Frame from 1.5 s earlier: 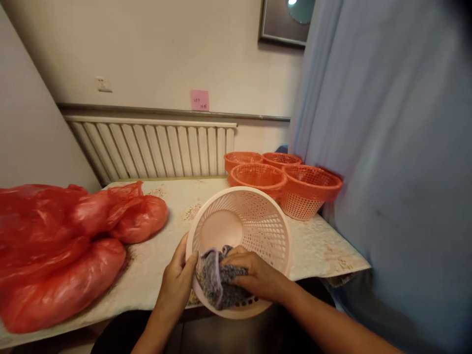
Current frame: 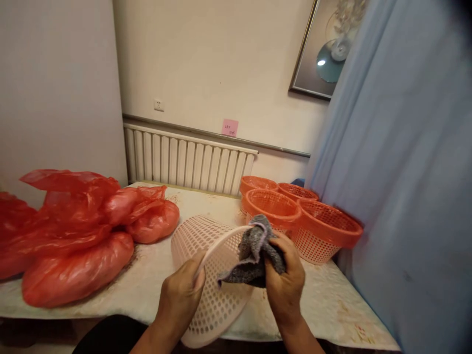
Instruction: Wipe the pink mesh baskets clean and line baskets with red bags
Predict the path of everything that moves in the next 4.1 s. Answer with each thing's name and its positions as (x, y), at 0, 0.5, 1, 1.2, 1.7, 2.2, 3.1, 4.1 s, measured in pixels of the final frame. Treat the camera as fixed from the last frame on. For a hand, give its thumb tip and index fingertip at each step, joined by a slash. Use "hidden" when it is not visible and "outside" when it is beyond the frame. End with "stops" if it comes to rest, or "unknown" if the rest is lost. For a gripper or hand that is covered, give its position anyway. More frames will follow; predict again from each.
pale pink mesh basket: (212, 271) (201, 255) (202, 266) (206, 268) (209, 273) (208, 265) (206, 268) (210, 266)
gray cleaning cloth: (254, 257) (207, 291) (219, 269) (233, 268) (238, 272) (216, 276) (242, 265) (233, 291)
left hand: (201, 269)/(206, 252) (195, 277)/(202, 276) (195, 281)/(204, 265) (194, 283)/(202, 268) (174, 289)/(177, 272) (194, 273)/(204, 259) (169, 279)/(169, 274) (179, 273)/(193, 253)
right hand: (269, 253)/(268, 242) (215, 267)/(205, 254) (241, 248)/(235, 239) (254, 256)/(252, 245) (256, 265)/(254, 254) (245, 257)/(236, 245) (257, 262)/(255, 248) (251, 291)/(250, 281)

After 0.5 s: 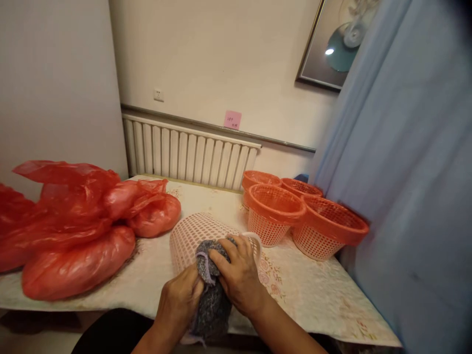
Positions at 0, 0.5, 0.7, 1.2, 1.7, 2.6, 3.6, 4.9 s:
pale pink mesh basket: (205, 252) (206, 263) (210, 265) (213, 270) (212, 262) (210, 265) (214, 263) (214, 265)
gray cleaning cloth: (212, 290) (223, 266) (237, 264) (242, 268) (220, 273) (246, 262) (236, 286) (228, 305)
left hand: (199, 275)/(206, 273) (198, 278)/(208, 262) (198, 280)/(206, 266) (178, 286)/(180, 269) (198, 270)/(208, 256) (172, 275)/(172, 270) (182, 269)/(196, 250) (174, 281)/(185, 256)
right hand: (220, 265)/(210, 252) (246, 245)/(239, 236) (258, 252)/(256, 242) (260, 262)/(258, 251) (250, 255)/(240, 241) (262, 259)/(260, 245) (255, 288)/(253, 277) (249, 299)/(248, 293)

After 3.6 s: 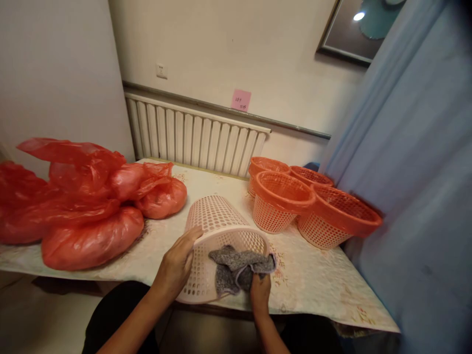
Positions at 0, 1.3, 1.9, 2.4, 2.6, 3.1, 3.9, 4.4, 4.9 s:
pale pink mesh basket: (219, 247) (219, 249) (219, 250) (209, 250) (205, 250) (226, 250) (246, 247) (246, 249) (237, 254)
gray cleaning cloth: (240, 268) (232, 284) (307, 272) (263, 278) (245, 289) (247, 280) (233, 273) (228, 271) (263, 263)
left hand: (188, 251)/(201, 233) (180, 261)/(191, 239) (181, 249)/(183, 236) (186, 260)/(175, 247) (219, 274)/(222, 260) (226, 270)/(233, 262) (222, 263)/(227, 253) (219, 269)/(227, 262) (216, 287)/(221, 278)
right hand: (258, 271)/(257, 261) (252, 280)/(251, 275) (309, 271)/(309, 266) (265, 271)/(264, 264) (245, 286)/(243, 275) (262, 263)/(268, 240) (237, 273)/(235, 248) (235, 249)/(229, 233) (275, 229)/(269, 219)

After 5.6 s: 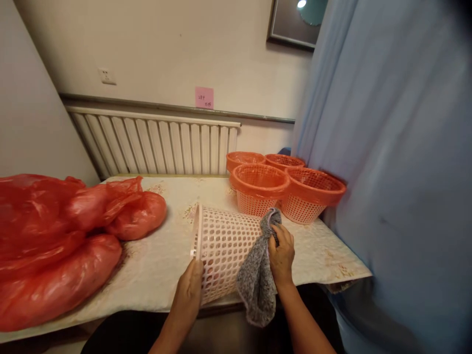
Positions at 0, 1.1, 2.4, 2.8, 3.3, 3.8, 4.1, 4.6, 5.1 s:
gray cleaning cloth: (258, 271) (244, 263) (207, 268) (221, 273) (230, 272) (261, 274) (219, 264) (228, 276) (259, 266)
left hand: (202, 259)/(213, 258) (205, 274)/(215, 271) (200, 282)/(209, 272) (205, 296)/(215, 281) (216, 252)/(217, 241) (214, 260)/(219, 249) (216, 266)/(221, 254) (223, 297)/(230, 288) (225, 307)/(235, 292)
right hand: (274, 235)/(270, 225) (252, 224)/(247, 213) (213, 262)/(204, 247) (223, 227)/(217, 215) (241, 236)/(233, 224) (276, 239)/(274, 228) (229, 271)/(221, 257) (231, 234)/(223, 223) (271, 228)/(268, 219)

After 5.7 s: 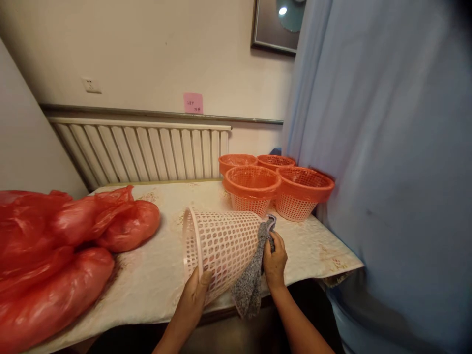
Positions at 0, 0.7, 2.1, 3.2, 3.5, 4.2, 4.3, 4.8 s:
pale pink mesh basket: (222, 253) (220, 245) (218, 244) (217, 250) (218, 250) (217, 258) (216, 259) (216, 252)
gray cleaning cloth: (252, 269) (210, 272) (212, 271) (246, 266) (210, 270) (252, 261) (251, 260) (251, 268)
left hand: (211, 267)/(215, 256) (213, 270)/(218, 261) (208, 260)/(214, 253) (210, 280)/(219, 276) (213, 289)/(219, 285) (219, 316)/(225, 295) (219, 306)/(224, 288) (210, 275)/(216, 264)
right hand: (270, 241)/(269, 231) (220, 260)/(207, 248) (226, 270)/(214, 258) (255, 257)/(251, 245) (220, 266)/(206, 253) (262, 226)/(257, 217) (262, 228)/(257, 219) (266, 247)/(263, 236)

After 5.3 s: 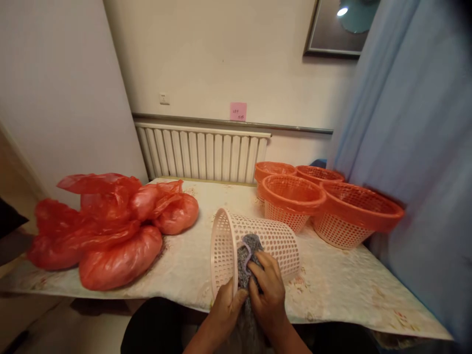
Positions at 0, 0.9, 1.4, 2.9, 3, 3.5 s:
pale pink mesh basket: (252, 255) (251, 259) (247, 252) (244, 253) (244, 251) (240, 256)
gray cleaning cloth: (249, 275) (290, 277) (280, 287) (280, 285) (276, 286) (258, 282)
left hand: (247, 285)/(251, 270) (251, 316)/(258, 292) (236, 262)/(239, 250) (251, 286)/(254, 265) (247, 273)/(249, 256) (254, 289)/(257, 270)
right hand: (257, 275)/(247, 262) (305, 248)/(301, 239) (298, 266)/(298, 257) (296, 258)/(296, 252) (293, 262)/(292, 256) (267, 275)/(261, 261)

